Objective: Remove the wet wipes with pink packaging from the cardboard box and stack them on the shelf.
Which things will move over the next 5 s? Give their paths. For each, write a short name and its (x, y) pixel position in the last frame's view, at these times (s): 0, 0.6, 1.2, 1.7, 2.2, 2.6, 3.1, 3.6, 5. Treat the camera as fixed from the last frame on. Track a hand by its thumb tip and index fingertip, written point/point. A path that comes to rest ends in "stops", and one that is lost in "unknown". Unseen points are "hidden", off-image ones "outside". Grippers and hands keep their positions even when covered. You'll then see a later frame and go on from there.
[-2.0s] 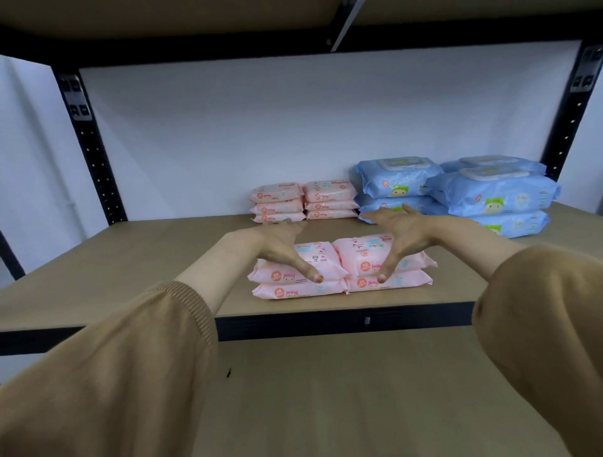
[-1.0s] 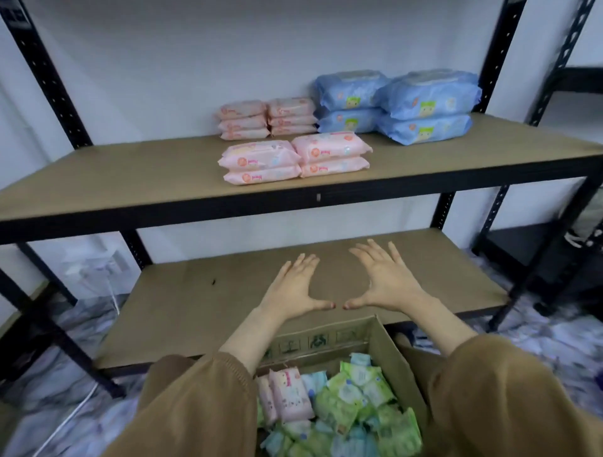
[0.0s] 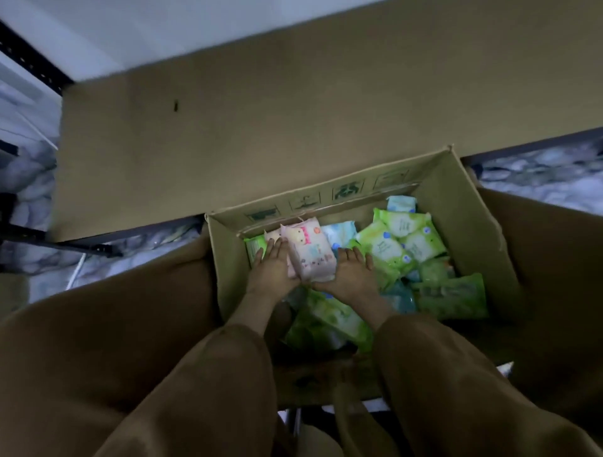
pink wet wipes pack: (277, 241) (294, 253) (294, 264) (297, 246) (295, 160) outside hidden hidden hidden
pink wet wipes pack: (309, 249) (327, 237) (342, 249) (363, 242) (428, 162) outside hidden hidden hidden
left hand: (302, 270)/(284, 232) (287, 269)/(285, 231) (281, 273)/(316, 236) (298, 260)/(297, 213) (317, 200)/(289, 94) (211, 145)/outside unknown
right hand: (307, 280)/(340, 242) (328, 253)/(350, 225) (342, 267)/(362, 223) (361, 266)/(385, 224) (402, 231)/(467, 158) (499, 43)/outside unknown

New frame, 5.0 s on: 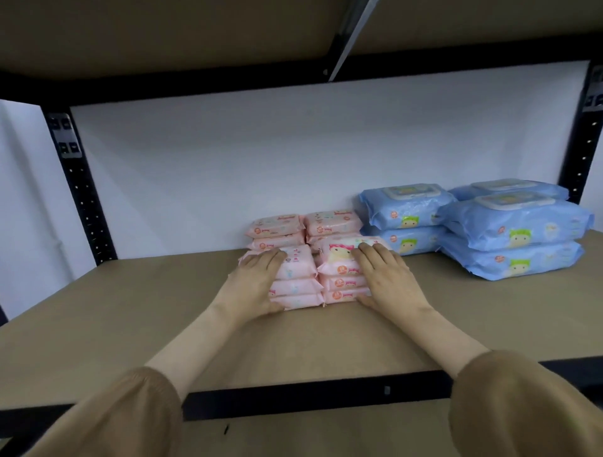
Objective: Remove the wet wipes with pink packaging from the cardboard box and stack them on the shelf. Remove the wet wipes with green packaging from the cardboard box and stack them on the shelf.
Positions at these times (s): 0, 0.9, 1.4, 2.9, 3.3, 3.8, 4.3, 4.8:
pink wet wipes pack: (285, 263) (283, 239) (284, 238) (273, 242) stops
pink wet wipes pack: (349, 255) (328, 233) (328, 235) (338, 235) stops
pink wet wipes pack: (294, 286) (286, 259) (286, 258) (274, 260) stops
pink wet wipes pack: (296, 302) (287, 270) (288, 270) (275, 273) stops
pink wet wipes pack: (345, 281) (328, 254) (327, 255) (341, 255) stops
pink wet wipes pack: (347, 295) (329, 267) (328, 266) (341, 268) stops
left hand: (282, 311)/(282, 256) (277, 272)/(280, 228) (277, 272)/(281, 228) (399, 452)/(375, 363) outside outside outside outside
right hand: (368, 316)/(360, 266) (350, 277)/(343, 240) (339, 262)/(333, 224) outside/(472, 390) outside outside outside outside

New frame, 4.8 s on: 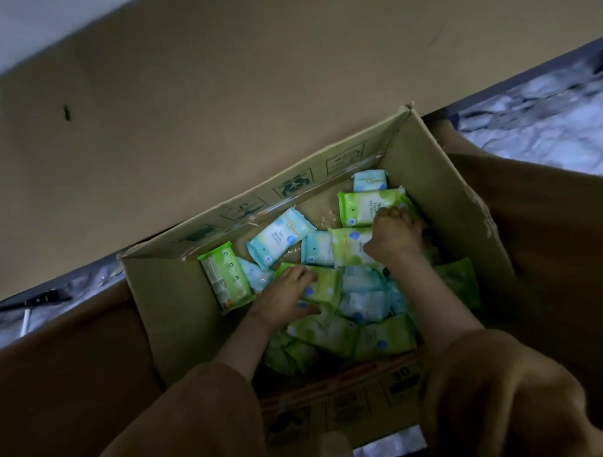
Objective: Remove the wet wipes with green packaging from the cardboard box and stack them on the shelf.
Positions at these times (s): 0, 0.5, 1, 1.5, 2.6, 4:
green wet wipes pack: (312, 283) (310, 279) (287, 251) (28, 170) hidden hidden
green wet wipes pack: (356, 247) (347, 246) (338, 212) (281, 19) hidden hidden
left hand: (321, 308)/(315, 277) (314, 303)/(311, 256) (294, 314)/(270, 253) (110, 254)/outside unknown
right hand: (368, 240)/(382, 212) (360, 261)/(359, 219) (360, 246)/(363, 189) (342, 151)/outside unknown

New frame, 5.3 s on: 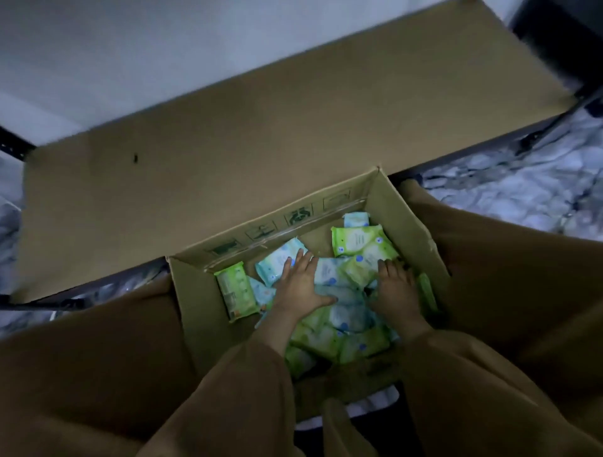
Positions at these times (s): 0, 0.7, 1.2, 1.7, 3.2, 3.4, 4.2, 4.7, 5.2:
green wet wipes pack: (356, 239) (364, 238) (333, 253) (328, 256) hidden hidden outside hidden hidden
green wet wipes pack: (369, 261) (358, 266) (348, 274) (351, 273) hidden hidden outside outside outside
left hand: (338, 293)/(315, 248) (355, 251)/(359, 219) (323, 276)/(323, 239) (326, 274)/(315, 245) unknown
right hand: (368, 286)/(380, 252) (372, 306)/(363, 272) (344, 314)/(356, 276) (359, 297)/(364, 261) unknown

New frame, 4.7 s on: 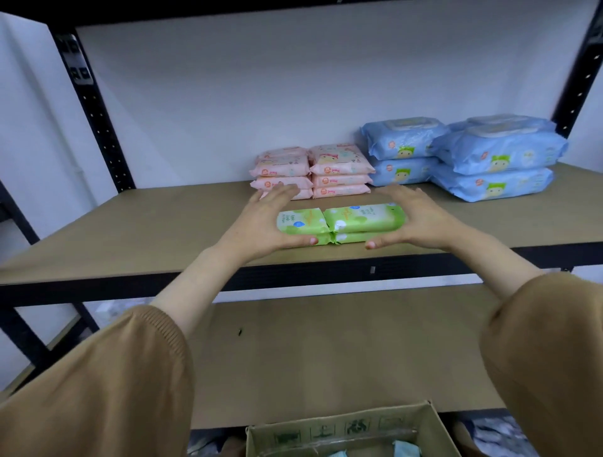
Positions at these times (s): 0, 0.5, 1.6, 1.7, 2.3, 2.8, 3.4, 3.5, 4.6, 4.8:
green wet wipes pack: outside outside outside outside outside outside outside outside (304, 309) (288, 239)
green wet wipes pack: hidden outside outside outside outside outside outside outside (409, 287) (389, 226)
left hand: (321, 243)/(302, 185) (407, 396)/(392, 320) outside outside outside outside outside outside (300, 349)/(280, 295) (283, 271)/(271, 216)
right hand: (360, 246)/(369, 186) (424, 394)/(435, 315) outside outside outside outside outside outside (404, 309)/(415, 250) (386, 256)/(392, 196)

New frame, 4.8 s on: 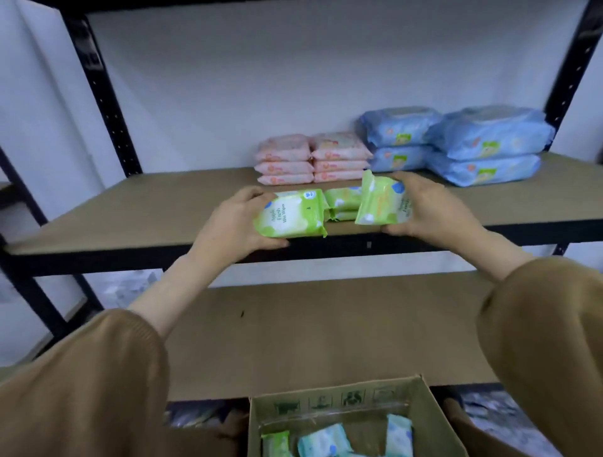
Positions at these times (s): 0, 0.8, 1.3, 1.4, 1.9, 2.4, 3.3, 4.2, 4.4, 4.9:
green wet wipes pack: (291, 214) (294, 192) (294, 192) (294, 191) (279, 190) (279, 190) (279, 190) hidden hidden hidden
green wet wipes pack: (384, 200) (362, 190) (363, 189) (363, 188) (368, 187) (368, 187) (368, 187) hidden hidden hidden
left hand: (287, 241)/(276, 192) (293, 212)/(294, 187) (299, 207)/(293, 185) (302, 202)/(293, 185) (311, 196)/(295, 161) (376, 203)/(355, 136) outside/(356, 398) outside outside outside
right hand: (381, 229)/(388, 175) (350, 206)/(341, 181) (355, 211)/(344, 178) (355, 210)/(343, 179) (356, 208)/(344, 161) (388, 208)/(398, 135) outside/(418, 409) outside outside outside

